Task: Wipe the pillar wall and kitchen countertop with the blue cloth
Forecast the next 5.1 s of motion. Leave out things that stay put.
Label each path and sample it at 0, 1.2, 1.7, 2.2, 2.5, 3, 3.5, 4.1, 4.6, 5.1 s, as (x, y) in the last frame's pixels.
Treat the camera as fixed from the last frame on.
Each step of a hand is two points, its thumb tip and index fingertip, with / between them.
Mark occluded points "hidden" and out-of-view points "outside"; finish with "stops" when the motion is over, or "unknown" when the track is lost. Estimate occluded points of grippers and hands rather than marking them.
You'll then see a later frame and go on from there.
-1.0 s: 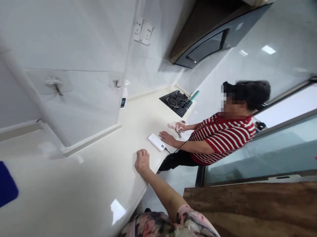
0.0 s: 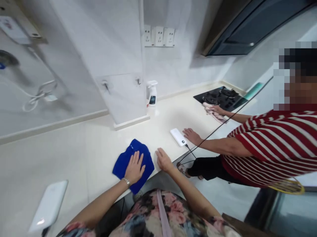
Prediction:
blue cloth: (133, 165) (148, 129) (125, 143) (121, 151) (120, 152) (121, 154) (120, 155) (120, 156) (102, 156) (105, 161)
left hand: (143, 164)/(142, 154) (155, 127)/(155, 121) (133, 137)/(130, 131) (131, 150)/(125, 144) (132, 150)/(125, 144) (130, 151)/(124, 144) (129, 151)/(124, 144) (129, 151)/(123, 144) (111, 150)/(106, 144) (117, 156)/(109, 150)
right hand: (158, 160)/(155, 152) (159, 163)/(157, 151) (162, 162)/(158, 152) (125, 172)/(117, 168) (119, 172)/(115, 175) (101, 191)/(106, 190) (102, 199)/(107, 199) (155, 154)/(153, 147) stops

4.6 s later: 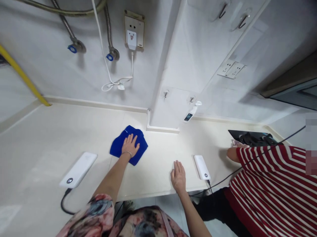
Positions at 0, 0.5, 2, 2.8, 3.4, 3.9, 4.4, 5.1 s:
blue cloth: (129, 145) (130, 151) (133, 138) (136, 121) (134, 127) (134, 139) (139, 131) (144, 121)
left hand: (138, 143)/(136, 136) (140, 152)/(136, 143) (141, 136)/(139, 130) (144, 119)/(145, 116) (143, 126)/(143, 122) (141, 136)/(142, 134) unknown

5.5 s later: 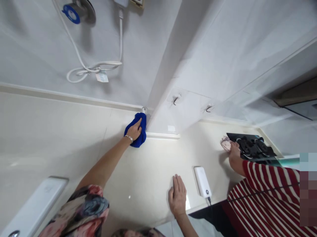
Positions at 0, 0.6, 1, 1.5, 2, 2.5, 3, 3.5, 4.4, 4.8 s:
blue cloth: (136, 129) (140, 143) (149, 144) (169, 145) (171, 140) (165, 142) (149, 141) (150, 141) (167, 140) (149, 140)
left hand: (140, 127)/(142, 118) (146, 144)/(146, 136) (158, 142)/(155, 135) (175, 142)/(174, 138) (178, 140)/(180, 137) (169, 142)/(171, 138) (152, 140)/(155, 137) (155, 139)/(158, 136) (171, 140)/(175, 137) (155, 140)/(155, 135)

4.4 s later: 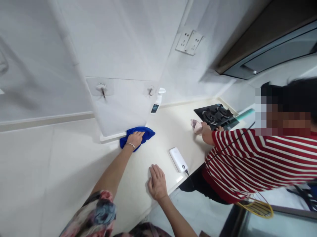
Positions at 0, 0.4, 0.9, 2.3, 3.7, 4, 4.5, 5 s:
blue cloth: (137, 138) (115, 145) (112, 147) (138, 137) (127, 143) (133, 140) (139, 136) (120, 146)
left hand: (141, 137)/(144, 132) (121, 143)/(121, 137) (120, 143)/(119, 137) (141, 136)/(145, 132) (133, 138)/(134, 134) (139, 136)/(140, 132) (146, 134)/(148, 130) (121, 144)/(123, 139)

